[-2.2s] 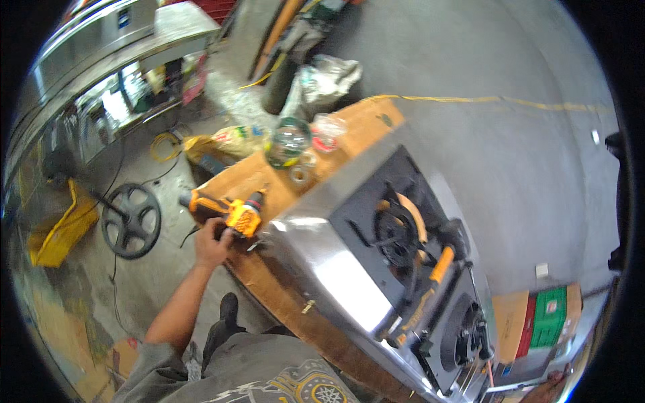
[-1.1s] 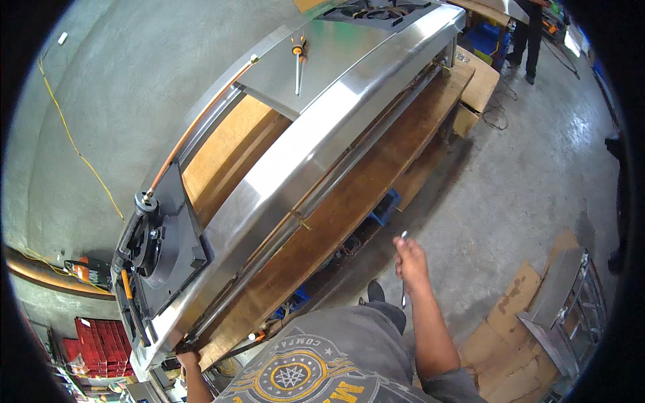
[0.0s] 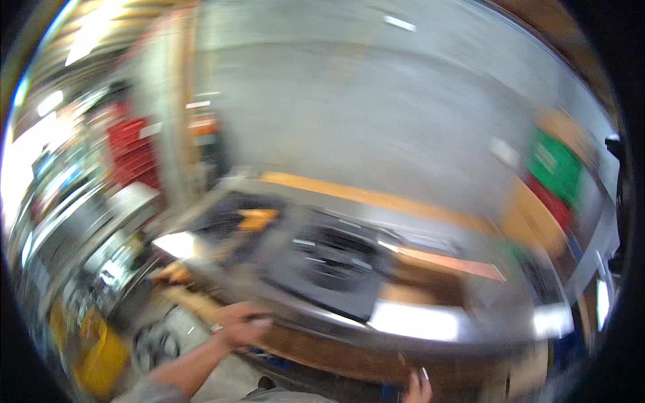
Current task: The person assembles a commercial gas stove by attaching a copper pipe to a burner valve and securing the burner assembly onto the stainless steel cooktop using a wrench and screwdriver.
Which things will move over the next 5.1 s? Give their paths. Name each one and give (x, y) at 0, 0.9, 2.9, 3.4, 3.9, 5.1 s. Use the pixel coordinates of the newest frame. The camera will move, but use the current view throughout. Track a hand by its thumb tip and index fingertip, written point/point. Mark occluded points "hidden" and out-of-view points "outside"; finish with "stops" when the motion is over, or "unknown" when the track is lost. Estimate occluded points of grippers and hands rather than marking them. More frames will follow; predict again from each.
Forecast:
black burner assembly with square plate: (328, 264) (333, 256) (330, 240) (328, 241) (322, 257) (328, 262)
copper pipe with brass nuts: (445, 262) hidden hidden hidden (407, 258) (441, 254)
steel combination wrench: (425, 381) hidden hidden hidden (466, 244) (436, 247)
left hand: (268, 323)/(268, 316) (377, 251)/(381, 227) (415, 252)/(412, 246) (419, 254)/(413, 244) (384, 256)/(385, 244) (364, 248)/(372, 232)
right hand: (414, 370)/(411, 366) (393, 352)/(396, 349) unknown

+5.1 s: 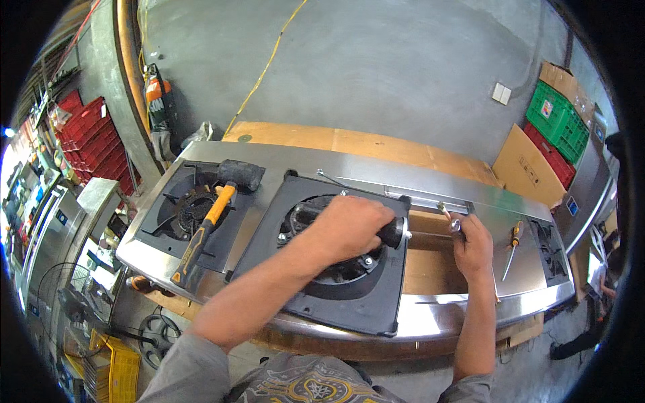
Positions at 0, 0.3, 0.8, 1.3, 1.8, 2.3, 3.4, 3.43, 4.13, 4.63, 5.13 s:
black burner assembly with square plate: (322, 257) (255, 207) (287, 212) (309, 245) (326, 255) (333, 261) (328, 263) (327, 265) (329, 259) (336, 258) (329, 257)
copper pipe with brass nuts: (470, 247) (475, 259) (425, 264) (475, 307) (527, 286) hidden (461, 234) (463, 234) (459, 241) stops
steel combination wrench: (459, 230) (470, 237) (390, 252) (429, 280) (520, 272) (522, 250) (444, 224) (445, 224) (435, 229) (429, 240) (432, 240)
larger steel combination wrench: hidden (310, 258) (366, 269) (403, 274) (504, 252) stops
left hand: (370, 239)/(379, 217) (288, 119)/(282, 86) (302, 161)/(296, 122) (320, 198)/(320, 167) (341, 238)/(358, 206) (372, 257)/(376, 212) (382, 258)/(380, 242) (381, 259)/(378, 246) (379, 250)/(389, 226) (388, 242)/(393, 196) (390, 224)/(388, 207)
right hand: (456, 239)/(451, 223) (463, 236)/(463, 219) (344, 266)/(336, 249) (427, 291)/(428, 281) (510, 270)/(513, 270) (515, 254)/(517, 244) (419, 233)/(414, 216) (421, 231)/(416, 214) (411, 236)/(407, 228) (404, 255)/(395, 237) (407, 249)/(401, 240)

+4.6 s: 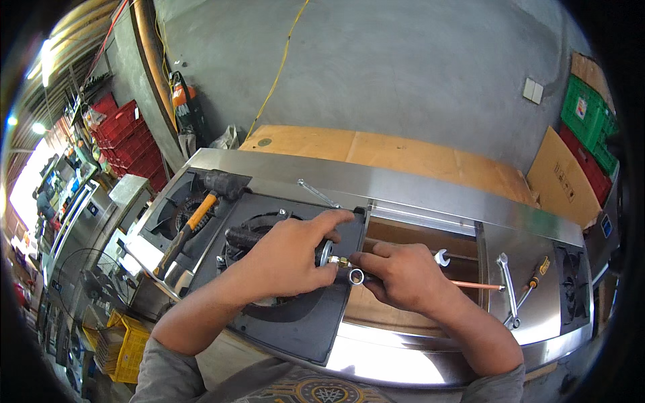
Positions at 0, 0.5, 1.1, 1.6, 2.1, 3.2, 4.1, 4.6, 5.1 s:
steel combination wrench: (399, 268) (398, 270) (394, 268) (376, 265) hidden (386, 267) stops
larger steel combination wrench: (509, 289) (509, 289) (509, 289) (509, 289) (506, 301) (346, 206) (354, 236) (334, 241) (315, 268)
left hand: (333, 266)/(347, 214) (338, 246)/(345, 225) (336, 244)/(344, 228) (335, 233)/(344, 219) (512, 284)/(515, 286) (347, 235)/(345, 217) (349, 251)/(350, 234) (340, 263)/(338, 250) (340, 278)/(332, 260)
right hand: (365, 281)/(356, 260) (365, 276)/(358, 265) (362, 276)/(363, 266) (349, 272)/(346, 264) (330, 253)/(322, 237) (352, 270)/(359, 267) (358, 277)/(354, 266) (357, 276)/(356, 267) (352, 277)/(355, 267)

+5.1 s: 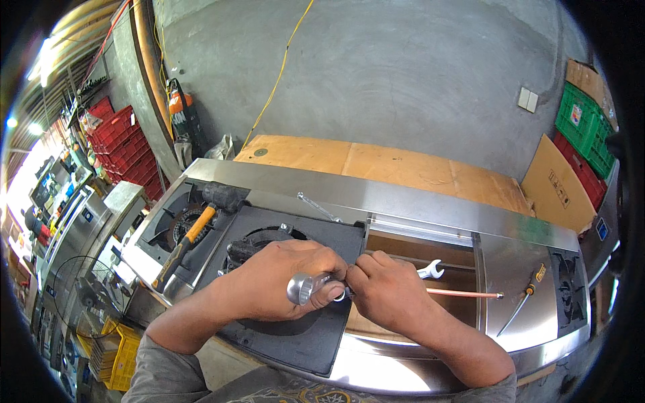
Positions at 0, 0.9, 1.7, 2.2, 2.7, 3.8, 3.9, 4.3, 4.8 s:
copper pipe with brass nuts: (427, 290) (439, 289) (412, 299) stops
steel combination wrench: (388, 282) (392, 276) (402, 310) (346, 345) (387, 240) (368, 256) (371, 222) (348, 341) (321, 334)
larger steel combination wrench: (319, 283) (279, 318) (312, 300) (332, 276) (343, 279) (317, 266) stops
left hand: (345, 294)/(335, 276) (330, 309)/(329, 282) (342, 286)/(338, 272) (343, 280)/(336, 266) (335, 281)/(335, 264) (339, 274)/(332, 259) stops
right hand: (354, 290)/(357, 280) (361, 285)/(365, 277) (373, 316)/(381, 297) (329, 368)/(324, 359) (358, 230)/(366, 218) (323, 270)/(332, 245) (345, 205)/(352, 203) (315, 349)/(323, 330) (306, 357)/(312, 346)

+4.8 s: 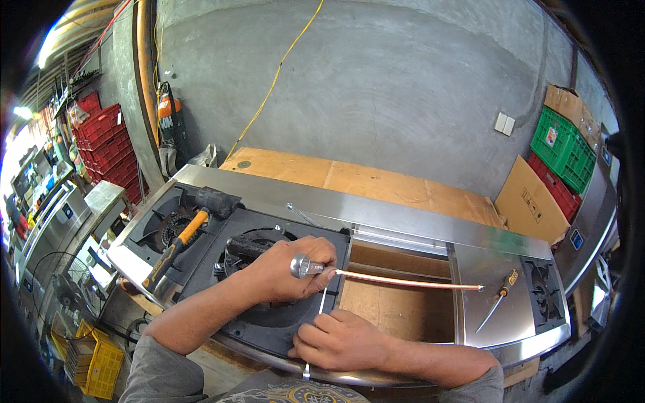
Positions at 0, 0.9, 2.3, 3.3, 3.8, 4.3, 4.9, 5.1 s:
steel combination wrench: (315, 330) (359, 222) (322, 329) (381, 253) (329, 336) (333, 330) (349, 283) (338, 308)
left hand: (333, 273)/(326, 262) (330, 276)/(325, 264) (332, 275)/(324, 265) (329, 272)/(323, 265) (334, 276)/(326, 266) (333, 275)/(326, 266) (327, 281)/(328, 265) (323, 282)/(326, 267)
right hand: (302, 353)/(308, 341) (343, 204)/(349, 198) (301, 364)/(308, 353) (344, 254)/(351, 231) (303, 371)/(310, 356) (303, 362)/(313, 346) (311, 299)/(315, 286) (305, 314)/(312, 301)

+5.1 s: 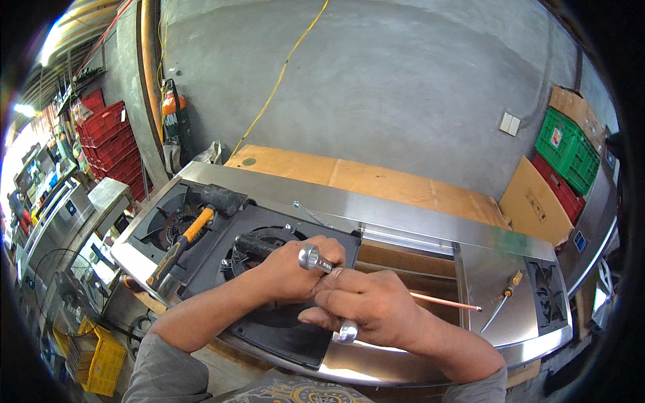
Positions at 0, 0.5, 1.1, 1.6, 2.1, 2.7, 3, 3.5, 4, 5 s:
steel combination wrench: (346, 307) (363, 221) (372, 228) (364, 270) (322, 308) (338, 312) (337, 310) (360, 256) (378, 202) (335, 319)
larger steel combination wrench: (321, 263) (325, 241) (326, 277) (347, 233) (351, 232) (357, 231) (364, 232) (362, 222) (364, 216) (379, 230)
left hand: (329, 281)/(332, 265) (340, 266)/(333, 260) (343, 273)/(338, 262) (350, 268)/(342, 252) (350, 262)/(345, 250) (353, 260)/(346, 249) (356, 259)/(350, 249) (351, 267)/(348, 249) (355, 258)/(352, 245) (363, 260)/(356, 247)
right hand: (312, 313)/(319, 301) (347, 186)/(354, 190) (399, 149)/(381, 162) (439, 264)/(380, 248) (341, 350)/(323, 310) (351, 345)/(338, 321) (346, 346)/(333, 330) (392, 204)/(381, 172) (379, 154)/(372, 156) (332, 363)/(329, 340)

